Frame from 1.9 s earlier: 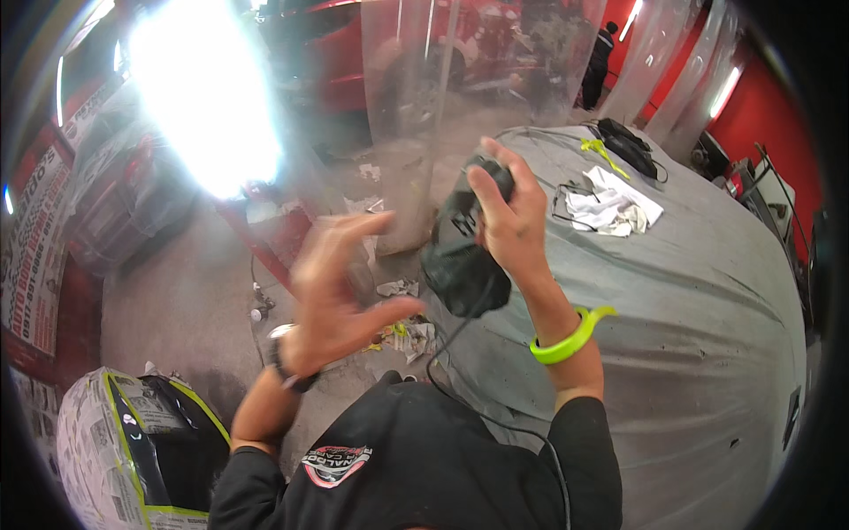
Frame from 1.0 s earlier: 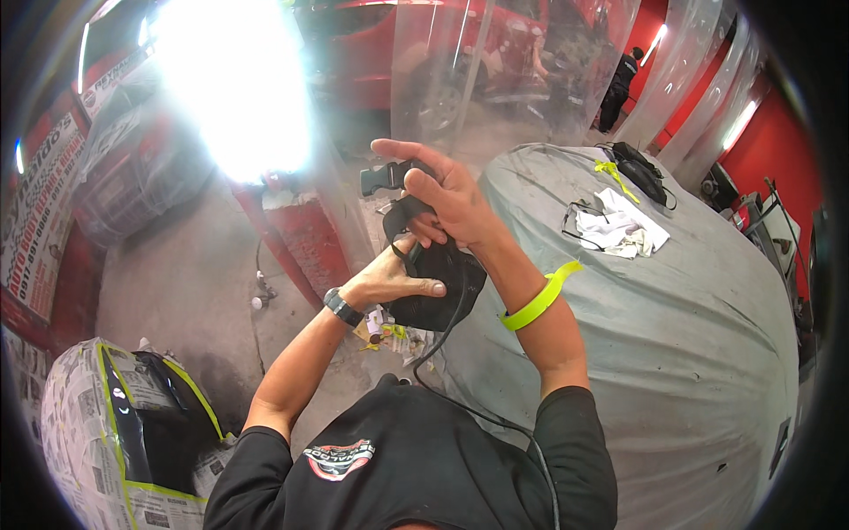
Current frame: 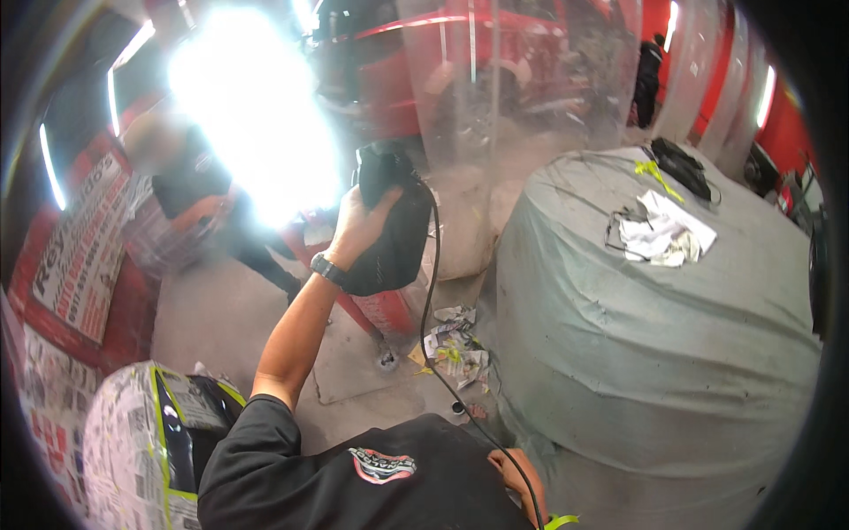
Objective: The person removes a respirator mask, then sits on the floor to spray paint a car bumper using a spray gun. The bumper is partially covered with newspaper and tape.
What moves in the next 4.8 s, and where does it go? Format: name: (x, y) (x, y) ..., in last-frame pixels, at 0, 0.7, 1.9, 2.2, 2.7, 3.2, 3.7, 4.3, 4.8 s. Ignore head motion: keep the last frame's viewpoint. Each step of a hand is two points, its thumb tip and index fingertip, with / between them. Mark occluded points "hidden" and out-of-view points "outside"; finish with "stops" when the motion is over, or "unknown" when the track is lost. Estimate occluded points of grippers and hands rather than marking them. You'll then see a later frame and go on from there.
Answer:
black waist pouch with buckle strap: (389, 232) (463, 317) (480, 350) (469, 339) (438, 329) (439, 330) (442, 314) (393, 350) (402, 336)
left hand: (398, 190)/(397, 187) (476, 285)/(474, 278) (419, 294)/(427, 299) (393, 263)/(401, 269) (451, 304)/(450, 308) (379, 284)/(389, 285) (355, 244)/(376, 231) (327, 267)/(354, 276) (312, 311)/(329, 318)

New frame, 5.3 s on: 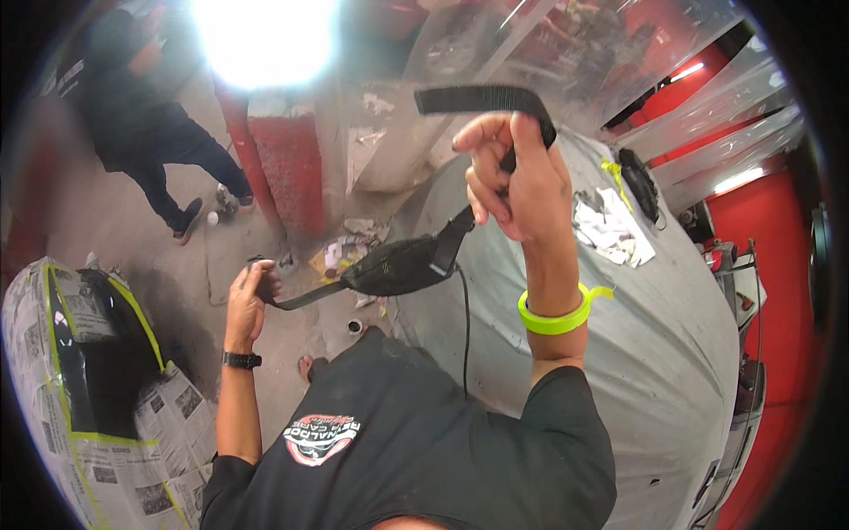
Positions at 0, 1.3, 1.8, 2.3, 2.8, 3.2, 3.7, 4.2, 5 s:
black waist pouch with buckle strap: (397, 266) (351, 262) (356, 271) (326, 293) (398, 301) hidden hidden hidden hidden
left hand: (255, 262)/(269, 261) (94, 217)/(137, 197) (155, 149)/(211, 162) (179, 113)/(232, 123) (264, 422)/(261, 427) (259, 416)/(263, 425) (232, 398)/(241, 407) (218, 427)/(230, 434) (205, 423)/(223, 423)
right hand: (528, 104)/(461, 148) (517, 153)/(482, 165) (439, 185)/(417, 205) (309, 276)/(322, 283) (379, 324)/(402, 325) (404, 425)/(412, 421) (419, 461)/(425, 469) (441, 337)/(427, 355) (446, 325)/(428, 353)

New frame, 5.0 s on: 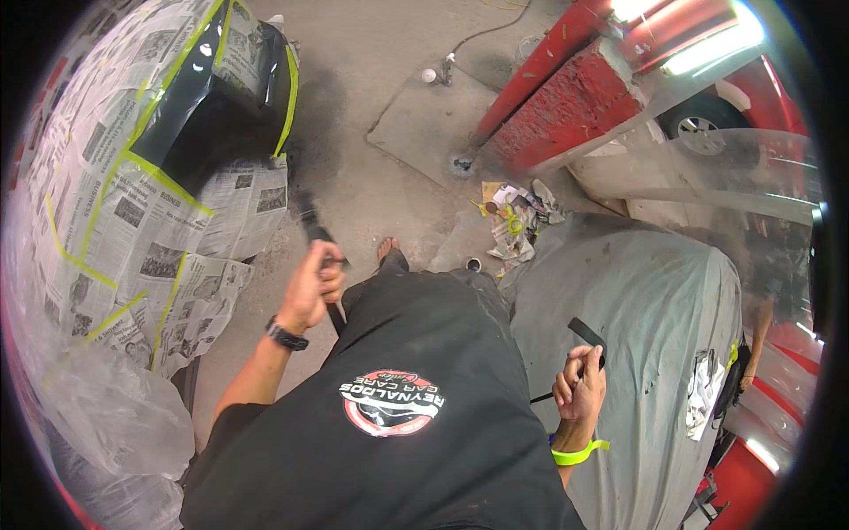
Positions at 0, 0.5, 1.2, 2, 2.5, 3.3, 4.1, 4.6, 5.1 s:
left hand: (316, 241)/(335, 256) (333, 249)/(350, 228) (466, 236)/(460, 255) (488, 264)/(482, 267) (490, 249)/(479, 256) (464, 222)/(465, 231) (471, 217)/(469, 234) (469, 215)/(469, 232) (457, 213)/(460, 224)
right hand: (604, 347)/(574, 355) (647, 408)/(612, 414) (512, 280)/(497, 297) (478, 278)/(474, 284) (485, 400)/(487, 387) (494, 365)/(500, 361) (507, 370)/(503, 360) (526, 350)/(519, 345) (508, 329)/(505, 330)

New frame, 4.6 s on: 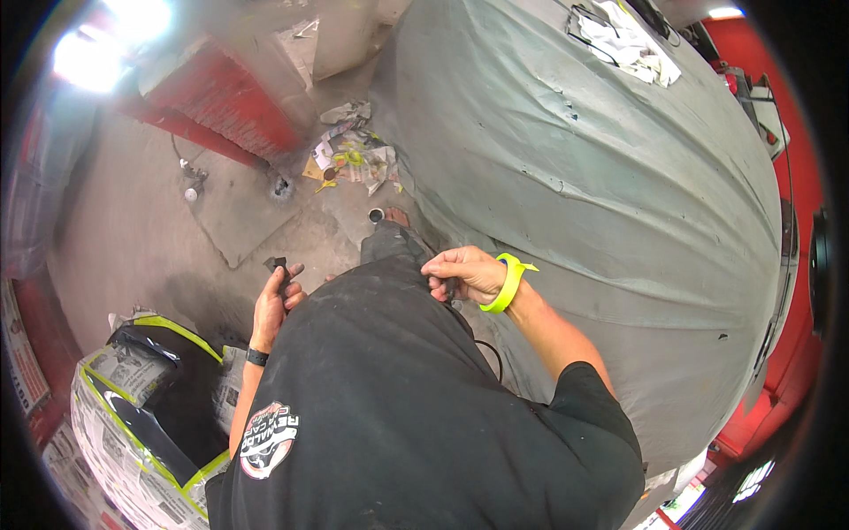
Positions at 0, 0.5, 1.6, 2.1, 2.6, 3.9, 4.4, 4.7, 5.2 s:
left hand: (279, 267)/(300, 268) (275, 278)/(290, 272) (344, 266)/(346, 285) (346, 273)/(349, 282) (346, 263)/(338, 285) (366, 281)/(363, 290) (374, 278)/(369, 286) (380, 281)/(371, 283) (380, 285)/(380, 281)
right hand: (434, 269)/(427, 270) (409, 269)/(411, 269) (396, 255)/(406, 250) (370, 267)/(371, 259) (371, 263)/(371, 255) (386, 286)/(389, 279) (391, 280)/(363, 243) (380, 281)/(363, 238) (367, 265)/(365, 243)

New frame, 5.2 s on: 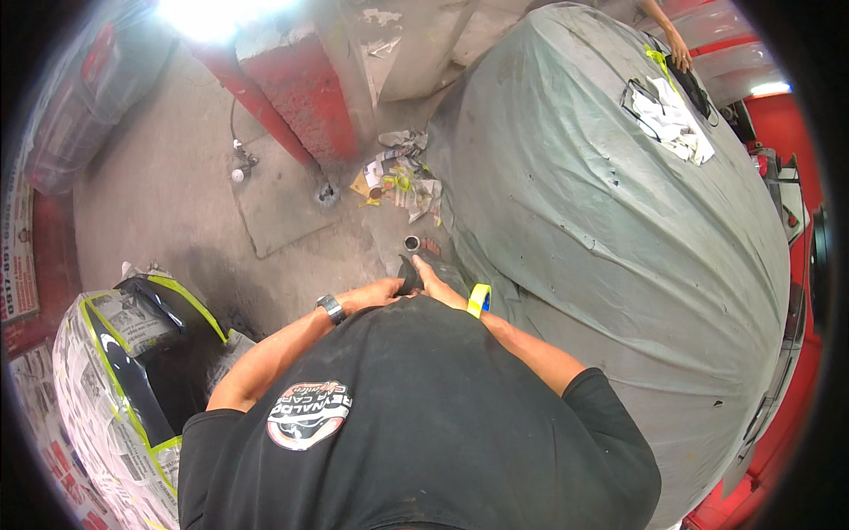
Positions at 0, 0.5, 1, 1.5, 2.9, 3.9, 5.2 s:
metal spray gun with paint cup: (243, 162) (243, 162) (243, 162) (243, 162) (243, 162) (243, 162) (265, 154)
left hand: (417, 300)/(415, 298) (405, 300)/(411, 291) (311, 352)/(312, 348) (326, 348)/(325, 345) (234, 295)/(254, 246) (200, 209)/(222, 208) (250, 231)/(253, 236)
right hand: (410, 279)/(409, 259) (404, 286)/(407, 254) (457, 261)/(454, 271) (456, 310)/(460, 307) (111, 250)/(121, 239) (224, 199)/(228, 194) (268, 146)/(270, 144)

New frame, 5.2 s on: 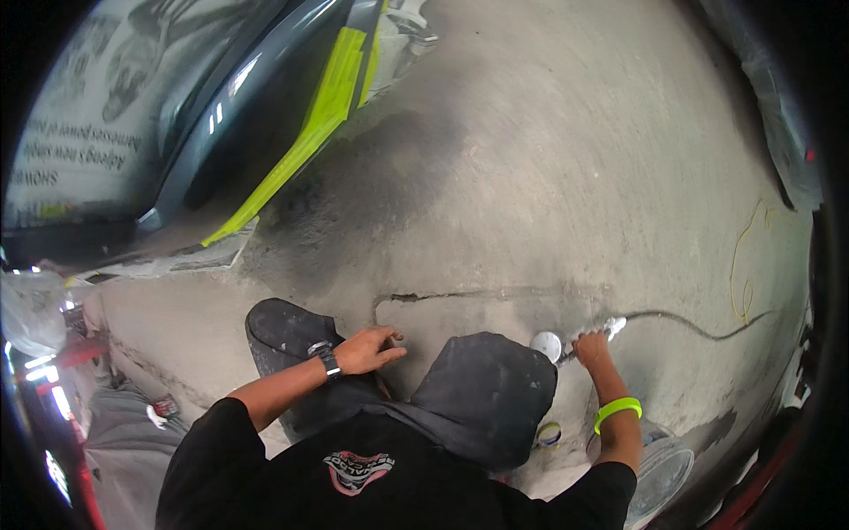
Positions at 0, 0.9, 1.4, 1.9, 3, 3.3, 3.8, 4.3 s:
metal spray gun with paint cup: (565, 350) (379, 271) (415, 265) (404, 287) (389, 271) (399, 262) (397, 261) (428, 208)
left hand: (403, 353)/(399, 338) (373, 274)/(391, 276) (379, 264)/(407, 271) (357, 263)/(388, 263) (347, 260)/(379, 262) (364, 261)/(375, 264) (365, 269)/(371, 265) (398, 296)/(393, 281)
right hand: (577, 350)/(580, 350) (385, 313)/(405, 296) (405, 301)/(409, 289) (395, 318)/(397, 296) (379, 309)/(383, 297) (391, 297)/(398, 298) (392, 286)/(399, 301) (416, 224)/(415, 236)

